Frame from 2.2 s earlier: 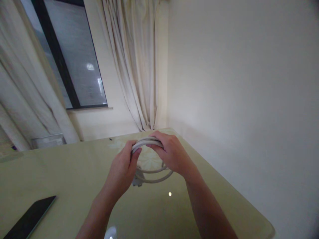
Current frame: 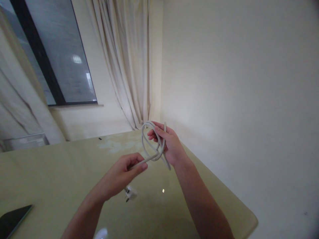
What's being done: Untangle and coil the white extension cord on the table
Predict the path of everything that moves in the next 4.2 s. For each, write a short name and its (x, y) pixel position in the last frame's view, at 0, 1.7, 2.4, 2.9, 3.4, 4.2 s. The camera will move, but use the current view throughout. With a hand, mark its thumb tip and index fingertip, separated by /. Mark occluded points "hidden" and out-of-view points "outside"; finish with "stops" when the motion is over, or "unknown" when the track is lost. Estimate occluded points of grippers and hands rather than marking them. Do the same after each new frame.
white extension cord: (152, 154) (147, 160) (139, 171) (140, 167) (136, 172) (127, 179)
left hand: (148, 163)/(142, 169) (66, 143)/(71, 144) (129, 149)/(132, 148) (127, 146)/(124, 140) (128, 148)/(133, 138) (123, 158)/(130, 143)
right hand: (153, 127)/(151, 124) (180, 120)/(178, 119) (135, 155)/(144, 156) (139, 150)/(146, 157) (138, 151)/(141, 158) (137, 145)/(144, 141)

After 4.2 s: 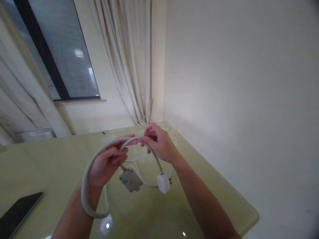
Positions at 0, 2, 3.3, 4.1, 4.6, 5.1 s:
white extension cord: (130, 173) (149, 163) (132, 145) (131, 144) (132, 152) (127, 147)
left hand: (125, 152)/(132, 138) (78, 137)/(82, 147) (116, 132)/(119, 131) (137, 148)/(131, 128) (132, 140)/(131, 136) (126, 135)/(126, 132)
right hand: (139, 140)/(146, 136) (237, 106)/(233, 115) (132, 133)/(139, 140) (123, 150)/(137, 150) (136, 136)/(141, 138) (126, 140)/(128, 141)

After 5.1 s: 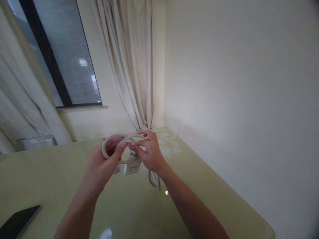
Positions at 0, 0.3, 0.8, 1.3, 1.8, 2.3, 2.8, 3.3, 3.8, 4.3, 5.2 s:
white extension cord: (130, 155) (131, 149) (136, 149) (136, 155) (147, 158) (171, 164) (154, 180) (126, 173) (132, 165) (134, 163) (132, 161)
left hand: (129, 143)/(128, 140) (133, 147)/(133, 148) (134, 160)/(140, 144) (121, 152)/(124, 150) (116, 146)/(110, 158) (106, 139)/(102, 156) (134, 150)/(124, 166) (110, 143)/(108, 156) (120, 143)/(119, 141) (121, 141)/(121, 134) (135, 143)/(132, 144)
right hand: (129, 148)/(130, 149) (133, 145)/(135, 145) (140, 145)/(138, 147) (136, 150)/(142, 156) (176, 154)/(179, 156) (212, 139)/(211, 148) (164, 138)/(165, 139) (134, 149)/(136, 149) (144, 138)/(147, 136) (138, 144)/(136, 139) (139, 134)/(144, 131)

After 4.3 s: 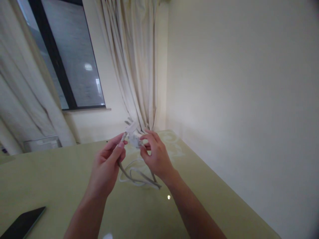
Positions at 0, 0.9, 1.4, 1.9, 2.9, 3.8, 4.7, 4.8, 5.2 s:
white extension cord: (137, 166) (136, 165) (135, 171) (127, 173) (140, 201) (158, 216) (156, 212) (154, 214) (154, 216)
left hand: (125, 144)/(125, 137) (138, 146)/(135, 147) (138, 147)/(129, 158) unknown
right hand: (141, 147)/(139, 142) (143, 137)/(147, 134) (144, 141)/(140, 145) (139, 157)/(129, 159) (163, 208)/(156, 207) (171, 173)/(170, 181) (167, 171)/(164, 176) (169, 169)/(165, 175) (169, 168)/(166, 175)

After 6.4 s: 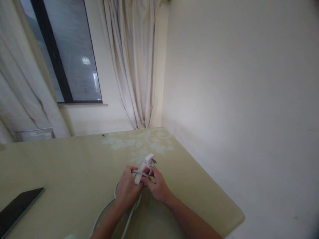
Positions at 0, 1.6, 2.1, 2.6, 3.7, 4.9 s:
white extension cord: (139, 185) (133, 194) (123, 177) (111, 162) (101, 167) (101, 167)
left hand: (142, 176)/(137, 171) (114, 164)/(112, 160) (131, 204)/(135, 184) (99, 183)/(107, 169) (143, 175)/(146, 177) (136, 170)/(140, 166)
right hand: (141, 178)/(143, 173) (144, 176)/(142, 172) (132, 168)/(128, 158) (143, 171)/(139, 165) (129, 189)/(122, 185) (130, 185)/(124, 180)

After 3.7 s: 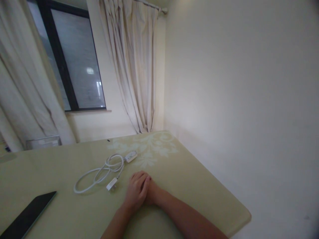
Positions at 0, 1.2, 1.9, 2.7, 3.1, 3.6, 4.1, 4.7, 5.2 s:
white extension cord: (109, 171) (109, 171) (109, 171) (109, 171) (109, 171) (107, 170) (124, 149) (135, 146) (137, 148)
left hand: (148, 178)/(151, 181) (141, 174)/(145, 170) (143, 172)/(147, 170) (142, 170)/(146, 175) (141, 171)/(145, 178) (122, 169)/(121, 165) (125, 154)/(125, 153) (135, 149)/(136, 139) (140, 153)/(144, 137)
right hand: (135, 194)/(128, 189) (136, 189)/(130, 184) (139, 188)/(132, 183) (140, 181)/(137, 179) (140, 181)/(139, 180) (143, 178)/(141, 175) (139, 154)/(146, 145) (136, 138)/(143, 134) (144, 136)/(144, 135)

